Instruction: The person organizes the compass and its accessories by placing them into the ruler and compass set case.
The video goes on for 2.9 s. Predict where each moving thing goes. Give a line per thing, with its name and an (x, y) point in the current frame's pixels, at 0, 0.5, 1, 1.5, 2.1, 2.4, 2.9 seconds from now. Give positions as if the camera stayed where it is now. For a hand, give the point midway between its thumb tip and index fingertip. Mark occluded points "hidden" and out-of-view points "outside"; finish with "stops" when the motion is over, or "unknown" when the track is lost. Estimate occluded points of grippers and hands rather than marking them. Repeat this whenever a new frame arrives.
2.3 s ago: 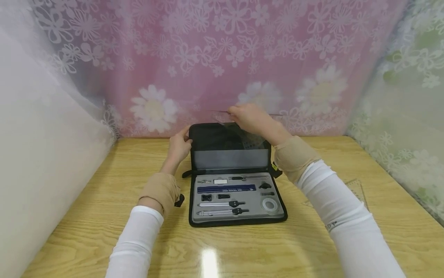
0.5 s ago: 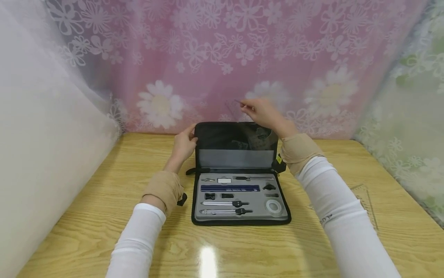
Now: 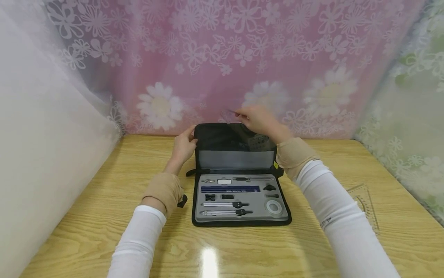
clear long set square: (250, 130) (249, 140) (243, 151) (242, 153) (242, 155) (242, 155) hidden
right hand: (240, 117) (235, 132) (231, 144) (231, 145) (232, 149) (231, 150) unknown

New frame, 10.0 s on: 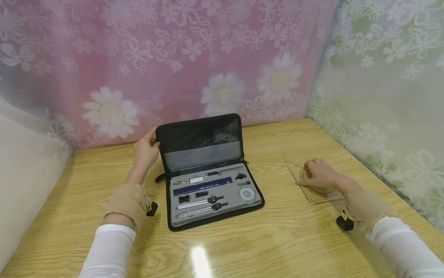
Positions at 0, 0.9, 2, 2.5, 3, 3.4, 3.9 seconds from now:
clear set square with protractor: (314, 186) (312, 181) (313, 179) (312, 178) (313, 176) (313, 170) hidden
right hand: (304, 175) (310, 191) (308, 188) (308, 188) (308, 188) (306, 184) unknown

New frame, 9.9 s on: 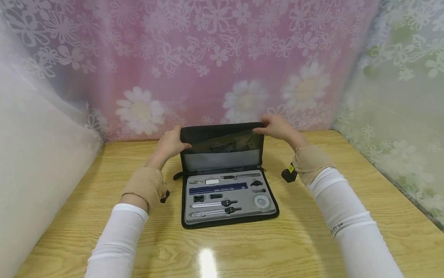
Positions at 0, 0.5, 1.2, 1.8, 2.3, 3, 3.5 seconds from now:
black zippered compass set case: (225, 175) (225, 177) (227, 189) (225, 186) (224, 187) (225, 187) hidden
left hand: (192, 135) (193, 136) (191, 170) (189, 194) (191, 203) (229, 209) unknown
right hand: (263, 131) (263, 134) (271, 162) (266, 196) (263, 200) (263, 190) unknown

